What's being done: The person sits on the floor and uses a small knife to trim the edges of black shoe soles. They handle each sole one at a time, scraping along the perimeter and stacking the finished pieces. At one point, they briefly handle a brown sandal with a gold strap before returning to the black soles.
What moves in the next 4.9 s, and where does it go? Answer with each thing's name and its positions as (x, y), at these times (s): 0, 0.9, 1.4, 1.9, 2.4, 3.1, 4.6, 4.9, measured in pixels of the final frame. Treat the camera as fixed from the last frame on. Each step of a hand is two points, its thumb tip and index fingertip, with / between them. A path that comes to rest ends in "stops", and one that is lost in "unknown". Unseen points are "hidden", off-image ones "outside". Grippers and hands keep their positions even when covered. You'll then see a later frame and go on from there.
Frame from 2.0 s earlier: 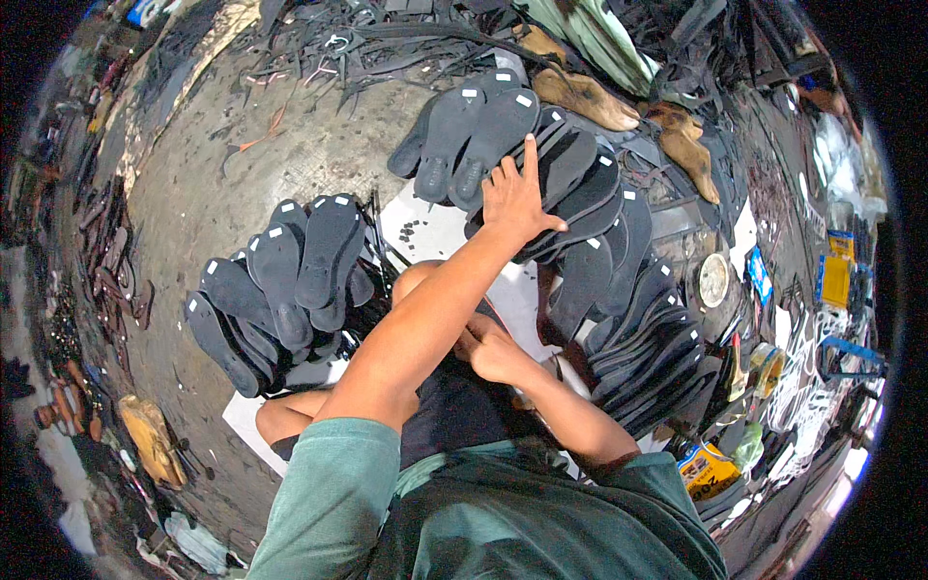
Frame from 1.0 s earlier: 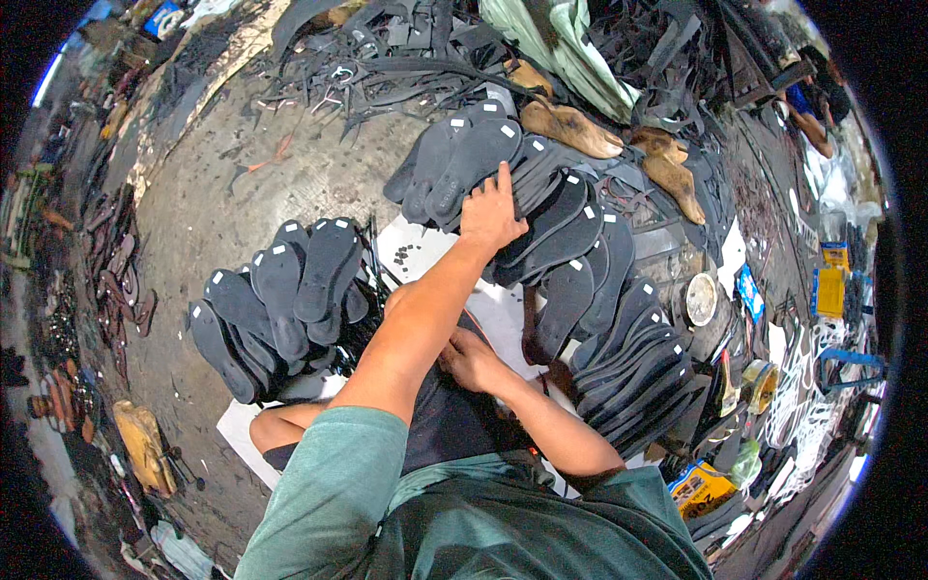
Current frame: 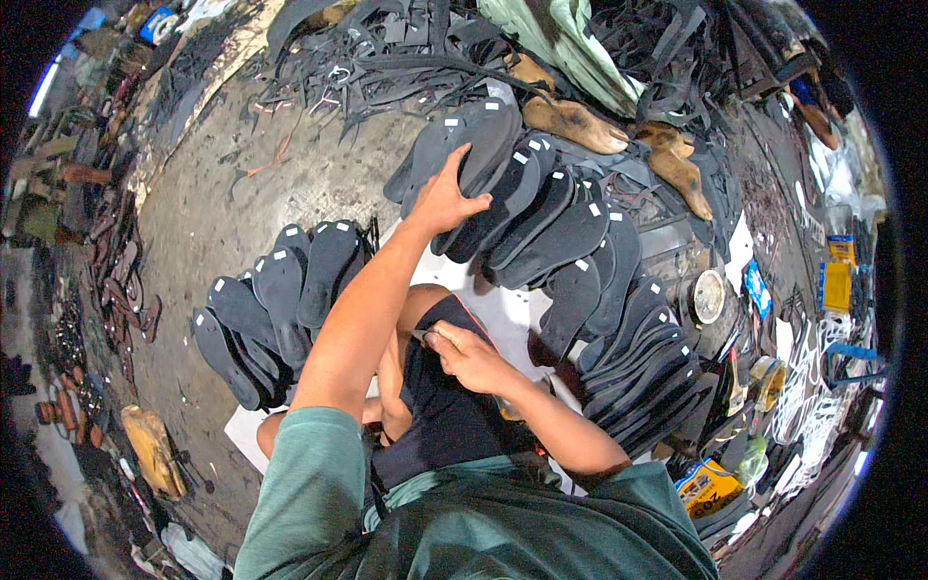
small knife: (419, 335) (420, 335) (427, 331) (428, 333) (431, 326) (370, 401) (305, 528) (286, 512)
stack of black soles: (483, 157) (470, 168) (399, 163) (295, 476) (262, 507) (283, 460) (205, 518) (203, 520)
left hand: (493, 206)/(464, 144) (466, 179)/(430, 161) (412, 178)/(371, 151) (304, 479)/(268, 477) (273, 514)/(261, 506) (293, 473)/(268, 469) (251, 549)/(219, 476) (248, 557)/(220, 475)
right hand: (429, 333)/(438, 348) (428, 337)/(436, 351) (437, 331)/(433, 344) (433, 334)/(432, 342) (433, 333)/(436, 332) (368, 414)/(377, 399) (318, 537)/(315, 525) (299, 522)/(296, 512)

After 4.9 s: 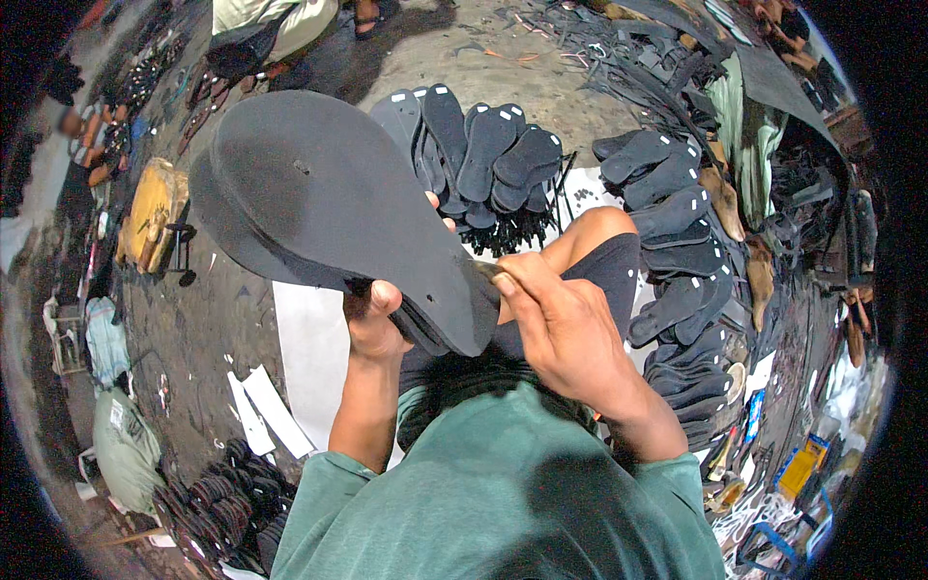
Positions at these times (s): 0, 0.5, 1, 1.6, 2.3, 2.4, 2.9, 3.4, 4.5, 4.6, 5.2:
small knife: (489, 270) (475, 268) (483, 278) (501, 245) (457, 276) (460, 292) (485, 252) (482, 269) (443, 267) (446, 268) (482, 271)
stack of black soles: (336, 210) (340, 208) (351, 196) (340, 162) (363, 173) (358, 184) (362, 192) (374, 192) (365, 169) (370, 165) (351, 184)
left hand: (391, 293)/(396, 192) (432, 322)/(413, 193) (392, 263)/(402, 183) (340, 167)/(358, 146) (413, 250)/(406, 163) (404, 264)/(399, 172) (359, 261)/(396, 165) (389, 240)/(409, 172) (380, 226)/(403, 152) (388, 231)/(407, 154) (317, 238)/(369, 151)
right hand: (504, 288)/(499, 278) (493, 285)/(494, 275) (502, 291)/(494, 275) (517, 259)/(513, 249) (472, 292)/(473, 277) (476, 309)/(477, 294) (502, 269)/(507, 263) (497, 282)/(495, 273) (460, 280)/(466, 272) (461, 282)/(468, 274) (482, 287)/(487, 275)

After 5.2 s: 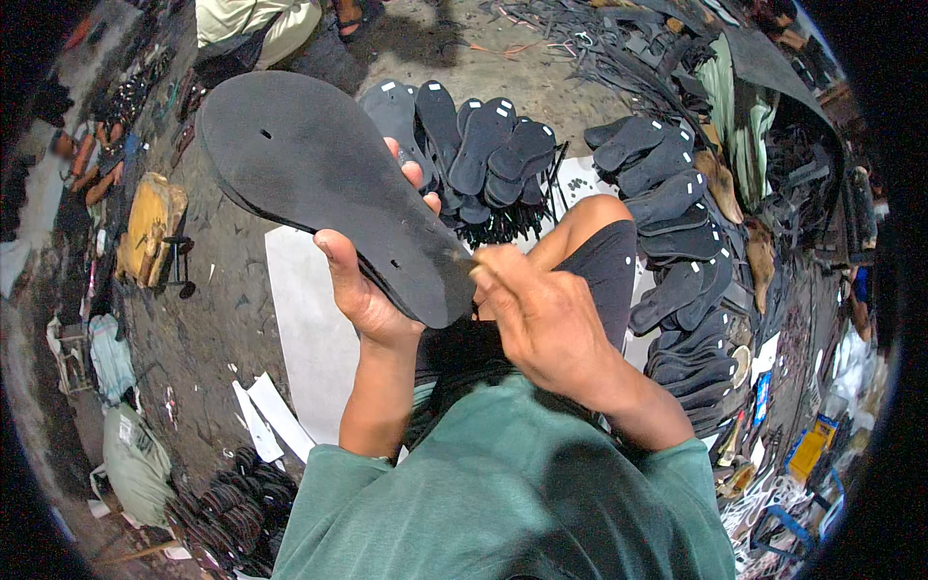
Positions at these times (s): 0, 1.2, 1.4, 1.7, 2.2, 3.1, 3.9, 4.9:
small knife: (473, 267) (516, 220) (514, 228) (479, 248) (450, 255) (483, 244) (649, 199) (702, 237)
stack of black soles: (336, 188) (324, 141) (358, 127) (350, 148) (386, 140) (381, 165) (371, 121) (376, 151)
left hand: (305, 245)/(353, 154) (330, 149)/(333, 118) (372, 119)/(343, 110) (330, 160)/(366, 131) (384, 228)/(410, 140) (370, 249)/(418, 157) (470, 127)/(430, 100) (644, 159)/(619, 141)
right hand: (474, 283)/(478, 270) (523, 244)/(518, 228) (529, 243)/(524, 233) (495, 261)/(493, 252) (465, 271)/(466, 262) (499, 261)/(498, 255) (655, 205)/(638, 210) (707, 241)/(690, 243)

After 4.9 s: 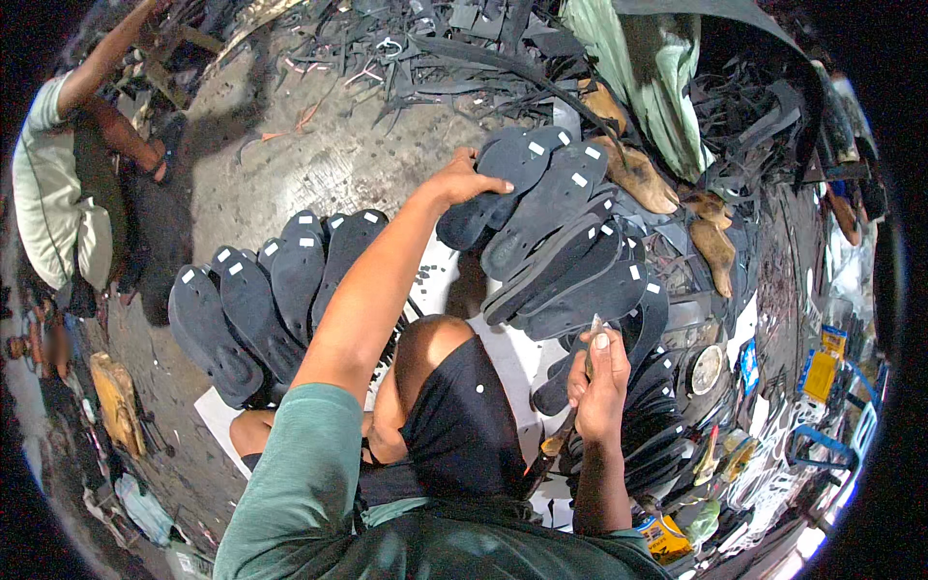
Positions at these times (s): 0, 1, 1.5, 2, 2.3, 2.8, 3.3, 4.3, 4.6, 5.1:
small knife: (597, 325) (606, 329) (608, 341) (449, 421) (300, 492) (382, 396) hidden hidden hidden hidden
stack of black soles: (492, 184) (492, 195) (481, 200) (293, 411) (300, 527) (256, 473) (229, 488) (237, 471) (247, 469) (270, 465)
left hand: (509, 190)/(476, 164) (504, 191)/(473, 171) (494, 200)/(476, 189) (310, 443)/(258, 379) (317, 518)/(283, 490) (279, 473)/(248, 475) (240, 486)/(236, 492) (248, 471)/(237, 475) (257, 463)/(247, 465) (266, 465)/(266, 461)
right hand: (604, 333)/(580, 339) (613, 337)/(589, 342) (614, 350)/(590, 352) (428, 452)/(434, 388) (305, 505)/(308, 486) (359, 415)/(380, 359) (334, 505)/(346, 452) (433, 510)/(443, 478) (424, 506)/(430, 476) (425, 522)/(428, 490)

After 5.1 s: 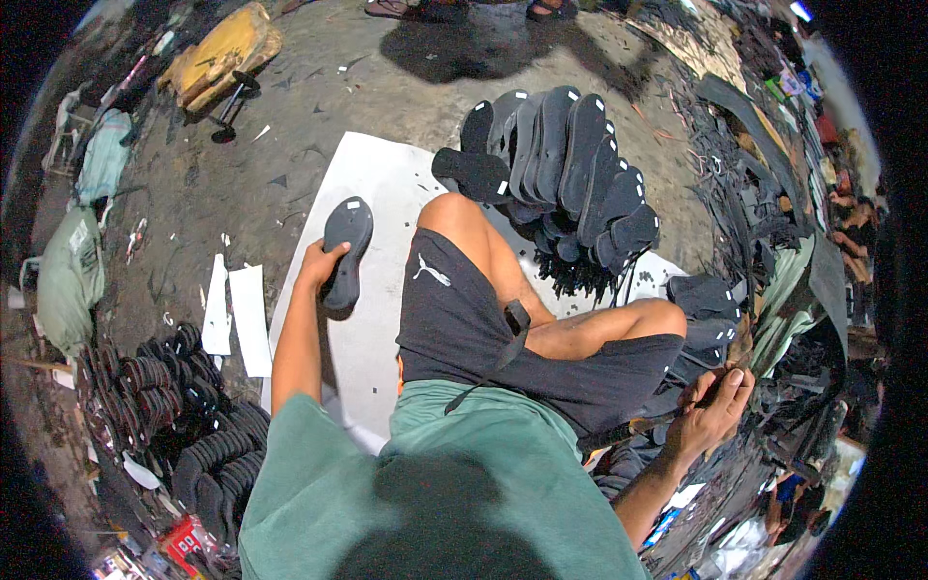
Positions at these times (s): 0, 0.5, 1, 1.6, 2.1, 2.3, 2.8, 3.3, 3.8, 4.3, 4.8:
small knife: hidden (720, 355) (555, 327) (585, 353) (625, 343) (624, 343) (634, 331) (662, 352) (633, 329) (626, 352) (641, 370)
stack of black soles: (345, 251) (345, 239) (463, 226) (542, 239) (551, 248) (551, 250) (578, 203) (564, 135) (621, 221) (643, 244) (642, 255)
left hand: (344, 246)/(327, 243) (357, 258)/(310, 227) (470, 279)/(498, 222) (565, 334)/(559, 234) (559, 346)/(567, 232) (560, 352)/(570, 241) (592, 259)/(584, 200) (591, 157)/(565, 110) (634, 287)/(632, 213) (646, 345)/(646, 239) (652, 327)/(642, 226)
right hand: (739, 370)/(727, 363) (717, 365)/(706, 355) (571, 345)/(566, 339) (595, 376)/(595, 372) (635, 364)/(631, 356) (632, 361)/(627, 357) (634, 355)/(631, 351) (666, 368)/(656, 362) (640, 350)/(636, 346) (634, 369)/(630, 362) (651, 389)/(647, 385)

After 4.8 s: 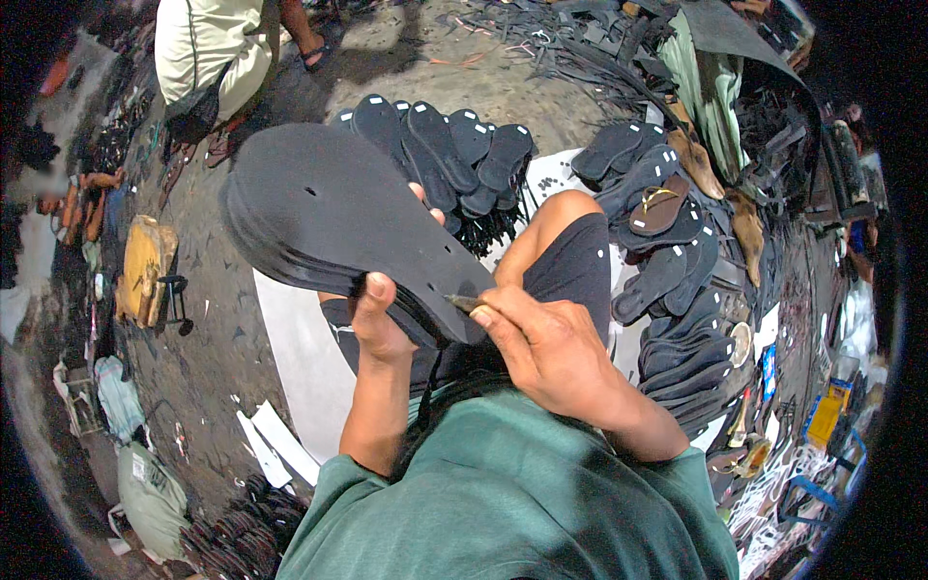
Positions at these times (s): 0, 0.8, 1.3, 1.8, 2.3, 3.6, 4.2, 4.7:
small knife: (463, 302) (478, 272) (486, 255) (440, 266) (452, 283) (504, 235) (417, 274) (440, 305)
stack of black soles: (352, 225) (335, 216) (317, 186) (354, 198) (365, 198) (321, 148) (333, 202) (329, 211)
left hand: (378, 276)/(372, 191) (350, 243)/(360, 183) (327, 178)/(328, 162) (387, 240)/(392, 174) (410, 263)/(402, 184) (340, 146)/(307, 133) (324, 250)/(357, 165) (310, 264)/(330, 171)
right hand: (486, 311)/(492, 307) (485, 279)/(484, 270) (503, 271)/(503, 268) (459, 277)/(467, 277) (468, 299)/(474, 295) (520, 251)/(519, 247) (438, 286)/(443, 283) (459, 319)/(469, 316)

